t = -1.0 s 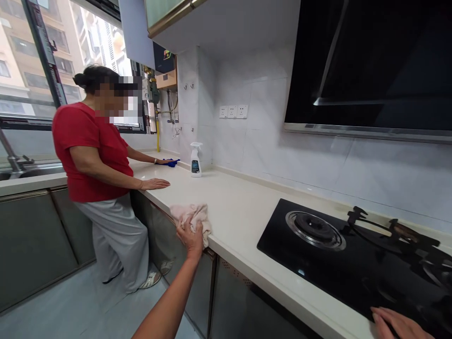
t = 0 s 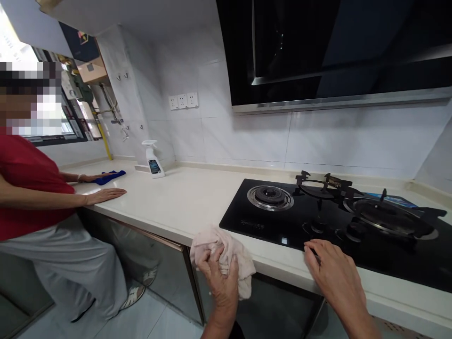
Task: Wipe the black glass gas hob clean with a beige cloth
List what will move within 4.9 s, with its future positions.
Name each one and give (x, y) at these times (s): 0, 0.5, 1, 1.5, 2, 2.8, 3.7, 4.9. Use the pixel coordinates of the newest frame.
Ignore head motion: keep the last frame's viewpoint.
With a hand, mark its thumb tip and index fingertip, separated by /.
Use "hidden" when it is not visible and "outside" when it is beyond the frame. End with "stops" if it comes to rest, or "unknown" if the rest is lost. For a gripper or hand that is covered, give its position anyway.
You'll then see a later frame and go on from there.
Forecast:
beige cloth with purple border: (225, 254) (234, 235) (289, 253) (279, 250) (289, 265) outside (318, 262) (289, 259)
left hand: (228, 255)/(221, 247) (250, 239)/(248, 230) (320, 267)/(314, 249) (262, 223)/(263, 217) (259, 232)/(261, 225) (262, 228)/(258, 218) (257, 226)/(257, 217) (256, 225)/(257, 218)
right hand: (308, 250)/(305, 245) (308, 248)/(305, 244) (320, 252)/(307, 240) (267, 243)/(271, 232) (270, 249)/(269, 241) (432, 266)/(430, 272) (305, 229)/(304, 233) (266, 236)/(270, 230)

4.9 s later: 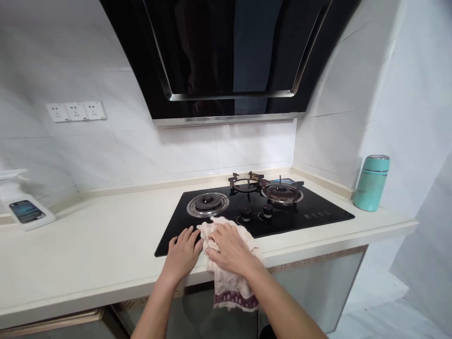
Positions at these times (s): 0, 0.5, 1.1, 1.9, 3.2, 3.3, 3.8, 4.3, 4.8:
beige cloth with purple border: (231, 259) (290, 247) (274, 258) (258, 246) (308, 240) (286, 244) (225, 268) (309, 244) (263, 254)
right hand: (209, 247)/(212, 239) (281, 230)/(283, 225) (267, 220)/(276, 231) (249, 250)/(251, 233) (292, 224)/(294, 220) (271, 230)/(273, 225) (208, 268)/(211, 255) (303, 231)/(305, 229) (253, 254)/(255, 246)

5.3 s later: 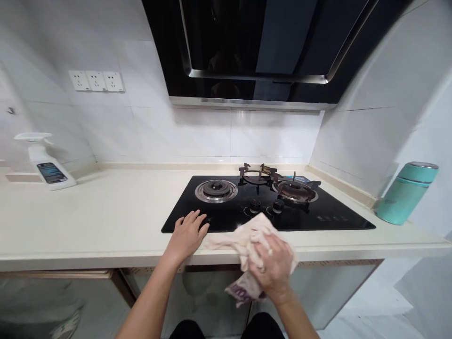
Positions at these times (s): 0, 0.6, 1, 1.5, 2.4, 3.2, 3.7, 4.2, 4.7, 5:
beige cloth with purple border: (254, 251) (327, 254) (242, 253) (247, 244) (260, 248) (277, 250) (245, 250) (324, 245) (294, 247) (263, 252)
right hand: (254, 259)/(254, 245) (321, 233)/(324, 232) (238, 239)/(236, 234) (237, 215)/(239, 214) (253, 233)/(246, 225) (265, 231)/(264, 225) (238, 242)/(233, 232) (321, 226)/(323, 224) (294, 237)/(298, 235) (261, 250)/(263, 241)

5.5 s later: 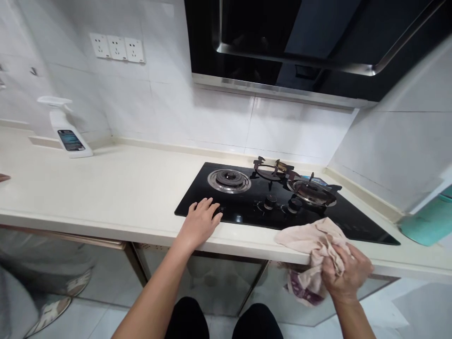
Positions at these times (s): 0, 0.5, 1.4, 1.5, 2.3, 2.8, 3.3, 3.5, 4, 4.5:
beige cloth with purple border: (318, 252) (326, 256) (252, 248) (250, 250) (249, 251) (252, 240) (251, 242) (252, 247) (247, 236) (241, 224)
right hand: (325, 254)/(330, 247) (329, 251)/(341, 242) (242, 242)/(242, 231) (239, 237)/(238, 229) (240, 221)/(241, 220) (246, 206)/(248, 205) (242, 219)/(244, 215) (241, 233)/(239, 226) (235, 206)/(236, 204) (230, 191)/(232, 189)

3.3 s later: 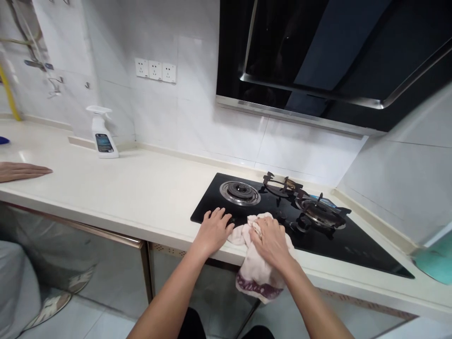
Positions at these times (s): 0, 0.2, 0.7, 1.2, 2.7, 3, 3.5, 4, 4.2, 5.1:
beige cloth with purple border: (260, 254) (261, 259) (257, 248) (250, 235) (243, 237) (245, 234) (250, 236) (275, 251) (292, 261) (269, 257)
right hand: (253, 230)/(254, 226) (252, 244)/(250, 237) (246, 217)/(247, 215) (242, 202)/(243, 200) (227, 211)/(226, 207) (239, 203)/(240, 198) (240, 211)/(240, 202) (262, 238)/(255, 222) (277, 245)/(268, 230) (254, 239)/(252, 226)

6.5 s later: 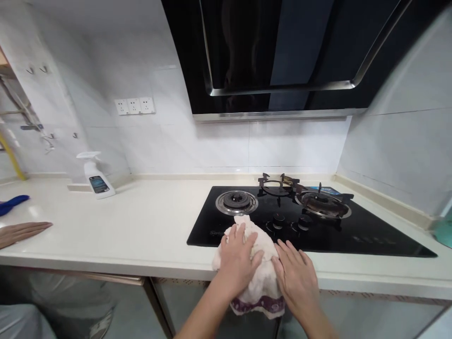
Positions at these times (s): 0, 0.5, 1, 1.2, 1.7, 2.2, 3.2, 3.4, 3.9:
beige cloth with purple border: (253, 266) (262, 272) (193, 269) (173, 271) (205, 271) (244, 258) (199, 255) (188, 256) (161, 270)
left hand: (259, 252)/(257, 235) (273, 265)/(268, 246) (186, 253)/(187, 239) (172, 258)/(174, 245) (222, 252)/(218, 239) (259, 236)/(252, 222) (203, 235)/(198, 226) (190, 235)/(185, 227) (167, 249)/(163, 244)
right hand: (277, 260)/(274, 246) (288, 279)/(285, 258) (287, 287)/(284, 261) (288, 286)/(284, 263) (286, 284)/(285, 262) (287, 282)/(285, 261) (285, 278)/(285, 261) stops

